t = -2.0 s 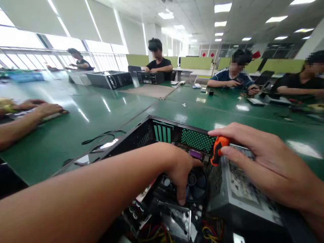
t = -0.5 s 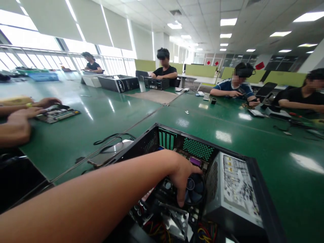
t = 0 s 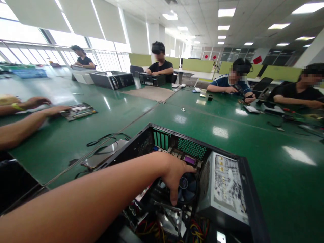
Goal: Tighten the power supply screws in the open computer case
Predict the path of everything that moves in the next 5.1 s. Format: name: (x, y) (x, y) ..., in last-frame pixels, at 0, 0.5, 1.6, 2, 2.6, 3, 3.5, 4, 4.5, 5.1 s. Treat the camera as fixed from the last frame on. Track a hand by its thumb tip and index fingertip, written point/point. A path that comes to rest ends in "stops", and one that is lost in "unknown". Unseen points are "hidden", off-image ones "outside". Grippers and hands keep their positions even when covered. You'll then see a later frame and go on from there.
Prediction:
orange and black screwdriver: hidden (224, 155) (207, 156) (206, 155) (200, 177) (200, 177) (202, 185) (222, 162) (207, 160) (206, 162)
left hand: (174, 206)/(198, 169) (169, 200)/(199, 168) (171, 196)/(199, 166) (170, 195)/(200, 165) (172, 194)/(199, 169) (173, 194)/(199, 170) (171, 201)/(198, 168) (169, 201)/(198, 168) (171, 201)/(198, 166) (170, 198)/(199, 167)

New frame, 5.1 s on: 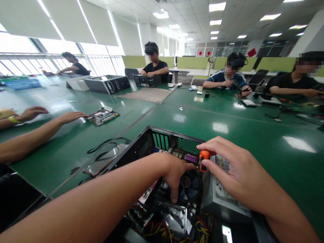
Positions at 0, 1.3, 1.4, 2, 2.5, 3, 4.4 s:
orange and black screwdriver: (203, 162) (209, 162) (208, 163) (201, 187) (199, 185) (201, 186) (212, 157)
left hand: (172, 200)/(199, 166) (174, 201)/(199, 168) (174, 201)/(198, 169) (175, 201)/(196, 178) (176, 201)/(193, 184) (175, 199)/(198, 169) (173, 201)/(198, 166)
right hand: (209, 162)/(200, 154) (206, 164)/(213, 161) (205, 165)/(213, 163) (208, 192)/(193, 181) (209, 190)/(191, 177) (205, 198)/(197, 184) (221, 156)/(209, 146)

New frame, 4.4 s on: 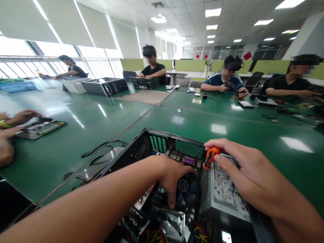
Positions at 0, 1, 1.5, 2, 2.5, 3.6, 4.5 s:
orange and black screwdriver: (209, 159) (207, 164) (206, 165) (208, 166) (208, 169) (199, 196) (196, 193)
left hand: (170, 207)/(196, 169) (170, 207)/(196, 169) (171, 207)/(198, 169) (170, 208)/(196, 171) (166, 204)/(196, 169) (172, 208)/(197, 174) (173, 209)/(197, 177)
right hand: (218, 158)/(207, 149) (212, 163)/(201, 154) (210, 166)/(201, 158) (206, 170)/(211, 167) (206, 176)/(211, 169) (208, 205)/(198, 193) (210, 197)/(186, 183)

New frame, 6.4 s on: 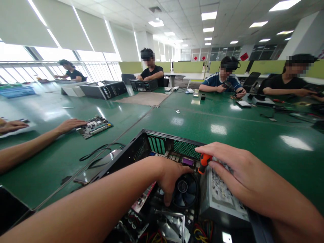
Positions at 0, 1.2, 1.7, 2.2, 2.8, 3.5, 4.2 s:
orange and black screwdriver: (204, 164) (192, 197) (188, 204) (189, 193) (200, 164) (200, 165) (199, 162)
left hand: (166, 210)/(194, 170) (166, 210)/(191, 183) unknown
right hand: (214, 164)/(196, 152) (203, 201)/(180, 188) (201, 208)/(178, 207) (200, 196)/(177, 185) (208, 164)/(194, 156) (207, 165)/(192, 155) (196, 166)/(196, 166)

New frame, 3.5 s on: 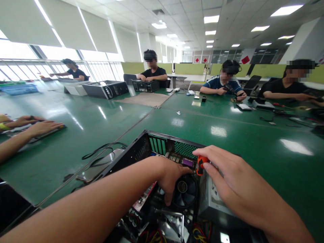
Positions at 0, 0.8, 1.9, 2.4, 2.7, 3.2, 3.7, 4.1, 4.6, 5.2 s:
orange and black screwdriver: (200, 166) (200, 163) (201, 162) (200, 188) (199, 187) (197, 188) (200, 192) (200, 191) (199, 187) (200, 184)
left hand: (167, 210)/(194, 169) (165, 200)/(193, 172) (167, 195)/(191, 178) (164, 194)/(192, 177) (164, 195)/(192, 178) (165, 197)/(191, 179) (166, 198)/(194, 182) (166, 198)/(194, 182) (164, 201)/(197, 186) (165, 200)/(198, 182)
right hand: (207, 166)/(193, 156) (197, 166)/(197, 166) (196, 168)/(194, 159) (210, 198)/(202, 179) (207, 194)/(199, 178) (204, 194)/(195, 179) (201, 201)/(191, 178) (203, 200)/(195, 185) (208, 190)/(194, 164) (208, 189)/(195, 163)

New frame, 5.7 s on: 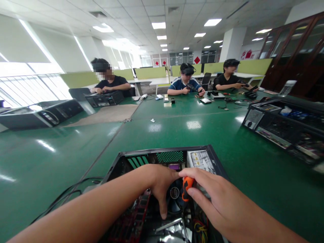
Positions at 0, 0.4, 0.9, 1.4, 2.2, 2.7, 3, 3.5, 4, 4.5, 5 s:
orange and black screwdriver: (186, 189) (187, 189) (186, 168) (188, 166) (186, 165) (187, 166) (187, 165) (186, 166) (185, 179) (181, 197) (186, 202)
left hand: (162, 218)/(188, 189) (163, 219)/(188, 180) (160, 222)/(185, 177) (161, 218)/(185, 175) (160, 217)/(186, 174) (161, 216)/(186, 176) (162, 217)/(187, 177) (161, 217)/(186, 177) (163, 218)/(188, 181) (164, 222)/(186, 195) (164, 222)/(186, 196)
right hand: (193, 192)/(178, 173) (194, 191)/(179, 174) (191, 166)/(181, 157) (193, 165)/(183, 158) (190, 165)/(180, 157) (191, 166)/(180, 157) (192, 165)/(181, 156) (185, 170)/(182, 164) (192, 179)/(177, 170) (189, 193)/(172, 186) (180, 223)/(185, 200)

